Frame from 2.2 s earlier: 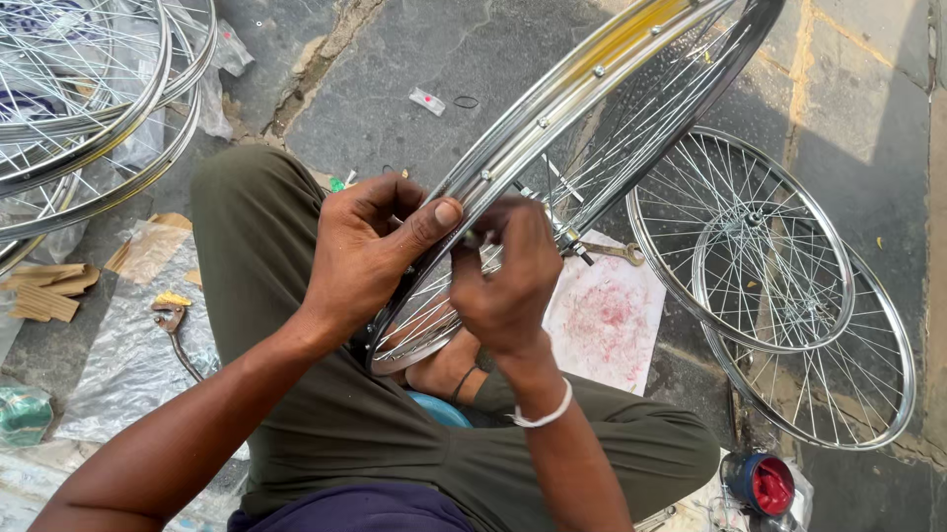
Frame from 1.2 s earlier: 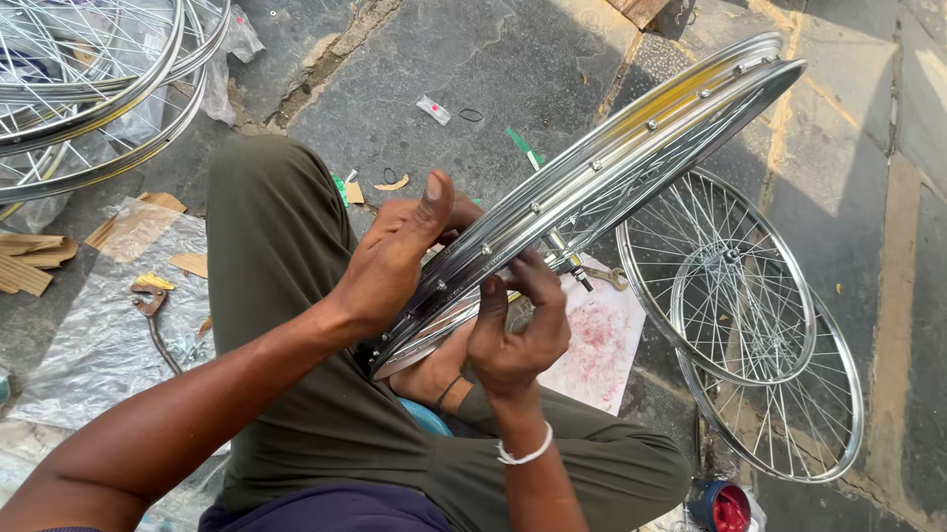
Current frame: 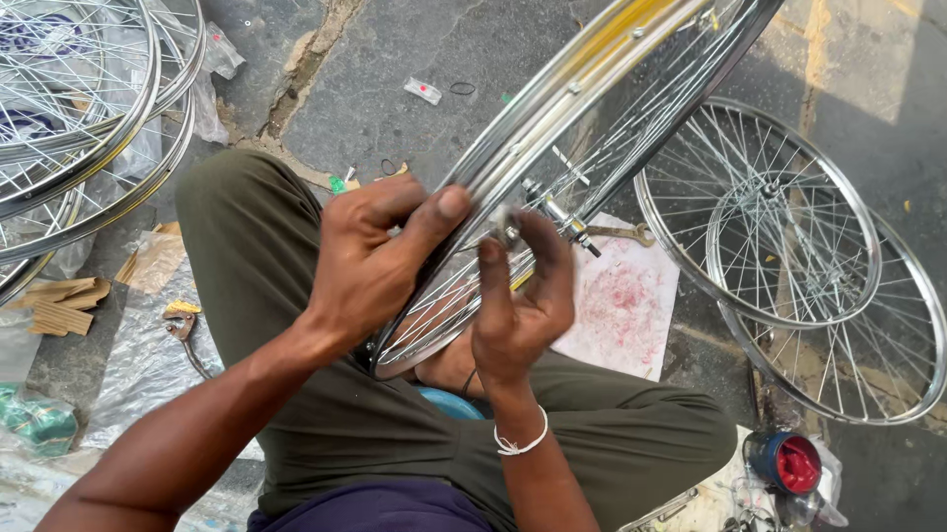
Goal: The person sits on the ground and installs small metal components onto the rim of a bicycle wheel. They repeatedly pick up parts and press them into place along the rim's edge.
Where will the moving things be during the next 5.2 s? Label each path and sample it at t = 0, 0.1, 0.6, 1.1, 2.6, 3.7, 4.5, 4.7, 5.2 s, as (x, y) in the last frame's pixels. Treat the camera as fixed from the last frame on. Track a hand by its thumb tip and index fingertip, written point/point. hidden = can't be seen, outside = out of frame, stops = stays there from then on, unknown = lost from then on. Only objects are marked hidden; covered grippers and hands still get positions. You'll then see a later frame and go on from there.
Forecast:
chrome spoked bicycle wheel: (553, 192) (560, 185) (552, 186) (544, 177) (555, 195) (544, 164) (546, 177) (553, 172) (552, 185)
small metal spoke key: (506, 226) (473, 223) hidden hidden hidden hidden hidden hidden (482, 205)
left hand: (456, 196)/(432, 238) (426, 216)/(415, 250) (400, 223)/(399, 214) (403, 221)/(406, 214) (401, 231)/(409, 233) (410, 222)/(410, 222) (420, 231)/(428, 239) (414, 227)/(417, 225) (442, 179)/(413, 218)
right hand: (484, 240)/(507, 215) (452, 242)/(469, 213) (412, 244)/(432, 221) (417, 237)/(431, 227) (421, 279)/(427, 231) (445, 235)/(458, 218) (435, 261)/(449, 218) (442, 227)/(456, 213) (469, 227)/(494, 198)

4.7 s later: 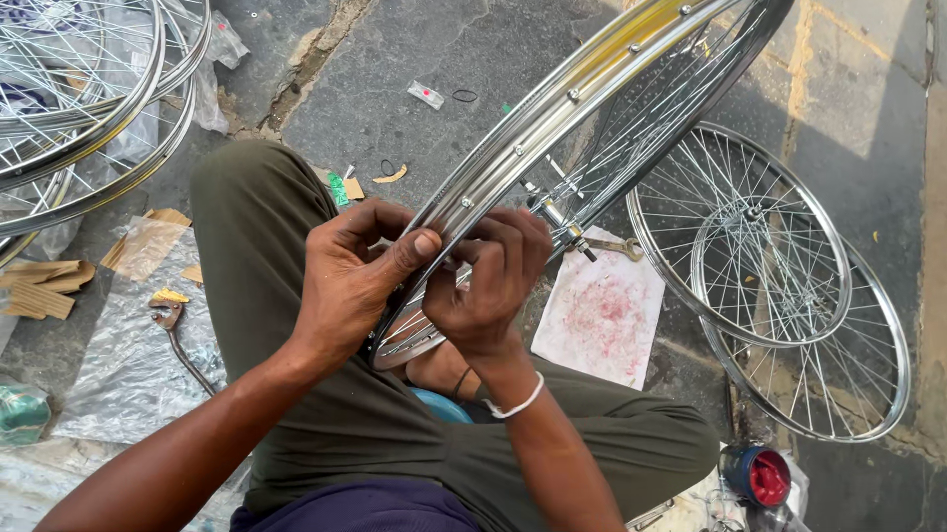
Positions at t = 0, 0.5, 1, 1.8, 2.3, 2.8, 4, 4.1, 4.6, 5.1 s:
chrome spoked bicycle wheel: (559, 201) (557, 214) (571, 210) (551, 209) (542, 206) (556, 204) (555, 208) (565, 212) (591, 219) (574, 223)
small metal spoke key: hidden (488, 225) (480, 232) (467, 243) (511, 236) (464, 235) hidden hidden (467, 243) (441, 249)
left hand: (424, 241)/(424, 239) (455, 198)/(421, 232) (428, 219)/(427, 205) (445, 224)/(458, 209) (464, 165)/(440, 209) (438, 212)/(437, 228) (445, 217)/(446, 223) (446, 226)/(452, 227) (451, 198)/(448, 215) (409, 240)/(401, 249)
right hand: (447, 243)/(463, 231) (473, 245)/(500, 220) (444, 230)/(462, 213) (452, 232)/(475, 224) (484, 249)/(522, 231) (438, 255)/(454, 215) (447, 245)/(467, 230) (442, 266)/(460, 249) (462, 240)/(480, 229) (432, 281)/(455, 229)

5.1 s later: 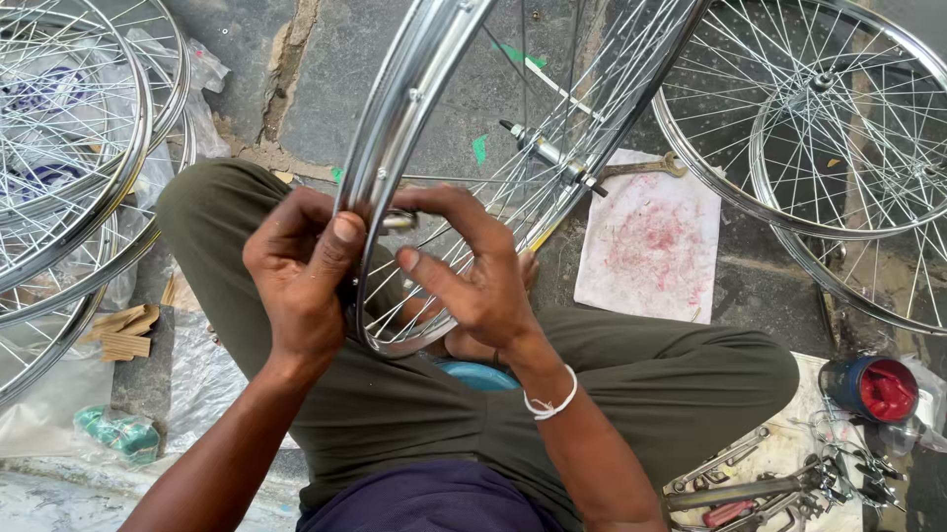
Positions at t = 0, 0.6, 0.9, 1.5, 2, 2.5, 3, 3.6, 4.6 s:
chrome spoked bicycle wheel: (545, 151) (533, 153) (518, 151) (509, 148) (517, 143) (518, 143) (519, 144) (508, 142) (525, 152)
small metal spoke key: (397, 222) (385, 236) (387, 232) hidden hidden hidden hidden hidden (425, 233)
left hand: (348, 223)/(352, 234) (348, 223)/(352, 221) (349, 218)/(366, 209) (369, 211)/(383, 202) (368, 220)/(381, 196) (384, 228)/(397, 215) (377, 226)/(390, 219) (355, 219)/(387, 220) (370, 221)/(373, 223)
right hand: (397, 260)/(408, 195) (398, 259)/(395, 210) (396, 247)/(400, 221) (399, 233)/(420, 215) (408, 231)/(428, 216) (431, 230)/(433, 204) (419, 245)/(422, 210) (432, 244)/(430, 205) (419, 246)/(420, 203)

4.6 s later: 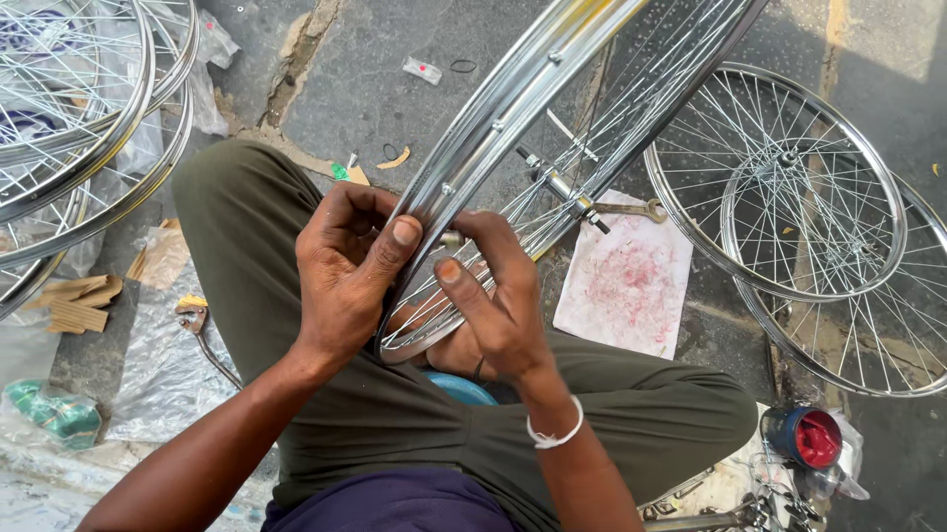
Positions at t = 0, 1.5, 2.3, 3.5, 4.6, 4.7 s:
chrome spoked bicycle wheel: (556, 177) (543, 161) (529, 161) (549, 158) (533, 158) (537, 160)
left hand: (404, 221)/(399, 224) (410, 221)/(418, 213) (418, 258)/(421, 235) (411, 205)/(416, 203) (412, 218)/(425, 201) (417, 214)/(424, 210)
right hand: (444, 251)/(448, 211) (449, 221)/(464, 205) (445, 251)/(477, 232) (430, 238)/(438, 194) (434, 225)/(457, 186) (450, 242)/(452, 190)

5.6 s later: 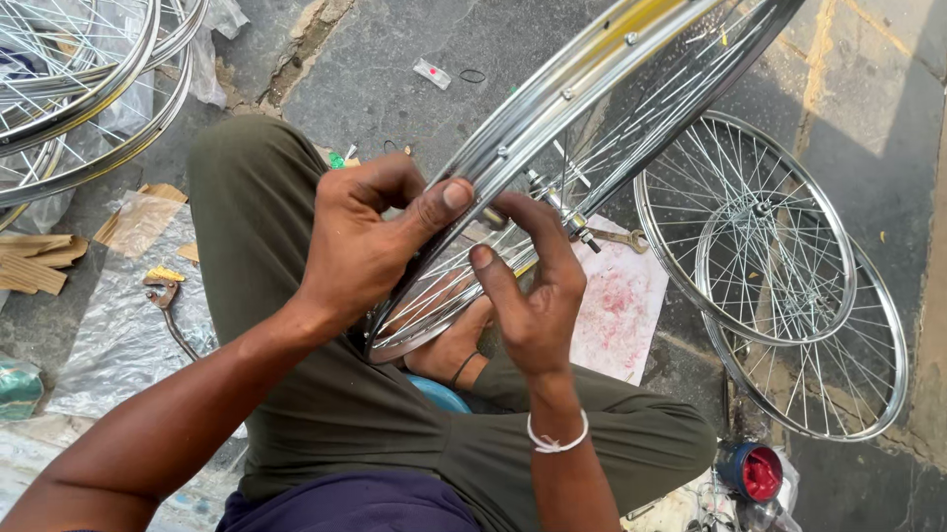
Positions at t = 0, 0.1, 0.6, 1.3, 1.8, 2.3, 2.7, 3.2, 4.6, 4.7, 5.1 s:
chrome spoked bicycle wheel: (562, 192) (563, 191) (570, 191) (557, 191) (569, 190) (564, 192) (567, 191) (574, 194) (601, 222) stops
small metal spoke key: (493, 216) (477, 214) hidden hidden hidden hidden hidden hidden (484, 246) (490, 240) (491, 242)
left hand: (461, 188)/(439, 217) (454, 192)/(442, 208) (466, 190)/(468, 198) (470, 199)/(474, 212) (477, 195)/(470, 222) (479, 205)/(488, 202) (488, 204)/(489, 205) (456, 219)/(477, 198) (465, 282)/(458, 212) (466, 281)/(457, 218) (471, 286)/(458, 196)
right hand: (481, 238)/(506, 192) (461, 251)/(473, 191) (469, 227)/(492, 215) (475, 236)/(500, 194) (482, 237)/(499, 198) (470, 241)/(507, 201) (468, 248)/(503, 231) (500, 228)/(533, 217) (478, 257)/(495, 229) (480, 259)/(498, 233) (475, 249)/(494, 222)

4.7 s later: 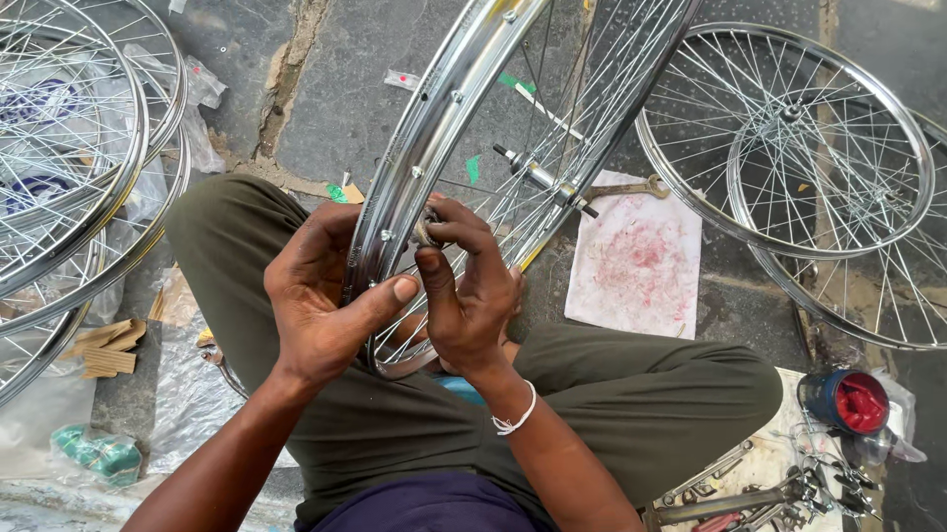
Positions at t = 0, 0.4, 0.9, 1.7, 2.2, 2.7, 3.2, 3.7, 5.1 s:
chrome spoked bicycle wheel: (540, 171) (535, 173) (525, 156) (525, 165) (518, 160) (513, 160) (518, 173) (526, 165) (494, 157)
small metal spoke key: (425, 232) (430, 232) hidden hidden hidden (510, 222) hidden hidden (398, 193)
left hand: (409, 280)/(385, 219) (407, 286)/(372, 199) (407, 282)/(373, 211) (437, 283)/(419, 212) (436, 276)/(403, 204) (472, 243)/(437, 176) (428, 286)/(407, 231) (443, 271)/(421, 219) (477, 328)/(458, 238)
right hand: (418, 254)/(433, 221) (413, 245)/(430, 210) (405, 231)/(432, 213) (415, 277)/(434, 233) (405, 238)/(444, 208) (489, 247)/(523, 222) (427, 271)/(430, 220) (447, 247)/(461, 205) (400, 226)/(399, 172)

